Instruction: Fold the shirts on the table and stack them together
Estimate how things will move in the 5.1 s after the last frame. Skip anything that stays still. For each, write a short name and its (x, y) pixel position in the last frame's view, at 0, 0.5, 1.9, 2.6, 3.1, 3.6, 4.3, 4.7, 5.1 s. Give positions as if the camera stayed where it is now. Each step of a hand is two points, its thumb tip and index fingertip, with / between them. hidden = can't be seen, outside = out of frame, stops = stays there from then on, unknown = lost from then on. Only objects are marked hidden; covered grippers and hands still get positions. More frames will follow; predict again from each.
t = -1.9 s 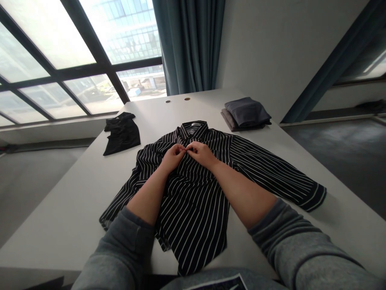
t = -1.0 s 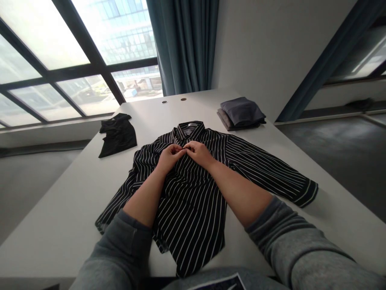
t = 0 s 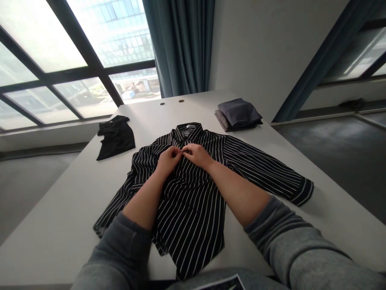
left hand: (181, 153)/(180, 154) (179, 152)/(178, 152) (181, 157)/(182, 153) (178, 161)/(176, 165) (179, 156)/(179, 156) (178, 152)/(178, 152) (181, 150)/(181, 150) (184, 149)/(182, 150) (182, 152)/(181, 151)

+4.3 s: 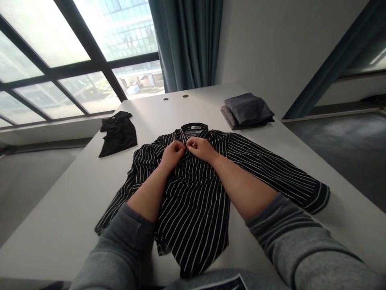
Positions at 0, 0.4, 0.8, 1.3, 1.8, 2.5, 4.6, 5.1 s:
right hand: (189, 147)/(187, 147) (188, 147)/(187, 148) (186, 147)/(187, 149) (187, 145)/(188, 144) (186, 149)/(183, 146) (184, 147)/(182, 146) (182, 153)/(183, 151) (184, 147)/(185, 147)

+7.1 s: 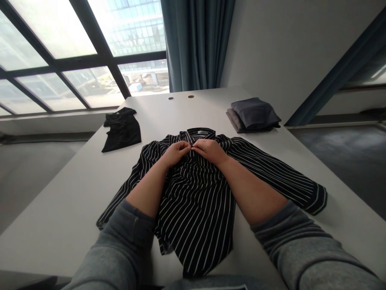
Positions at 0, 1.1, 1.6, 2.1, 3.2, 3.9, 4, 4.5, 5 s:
crumpled black garment: (122, 130) (122, 130) (122, 130) (122, 130) (122, 130) (122, 130) (122, 130) (120, 130) (111, 130)
left hand: (192, 148)/(190, 151) (190, 141)/(187, 148) (191, 158)/(191, 156) (185, 151)/(179, 144) (120, 244)/(113, 245) (163, 163)/(160, 161) (154, 157)/(152, 156) (134, 144)/(134, 142) (114, 149)/(110, 146)
right hand: (192, 148)/(192, 150) (194, 146)/(191, 148) (202, 148)/(201, 141) (206, 139)/(211, 133) (247, 242)/(240, 239) (258, 168)/(262, 157) (260, 168)/(262, 157) stops

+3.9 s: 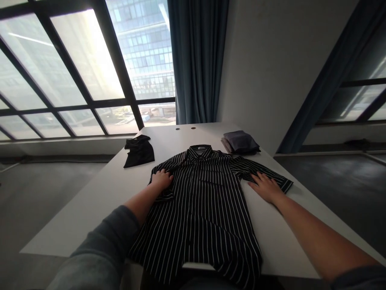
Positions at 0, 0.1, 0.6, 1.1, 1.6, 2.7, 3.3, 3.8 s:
left hand: (173, 176)/(170, 175) (166, 171)/(164, 171) (150, 161)/(149, 161) (134, 165)/(130, 163) (178, 163)/(179, 163) unknown
right hand: (249, 182)/(251, 174) (250, 182)/(252, 174) (252, 182)/(253, 174) (252, 182)/(252, 174) (228, 171)/(227, 169) (189, 145)/(191, 144) (184, 153)/(185, 150) (215, 170)/(212, 167)

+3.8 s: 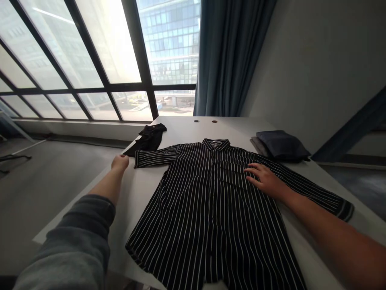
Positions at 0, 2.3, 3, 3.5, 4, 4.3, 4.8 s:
black shirt with white stripes: hidden (210, 198) (218, 199) stops

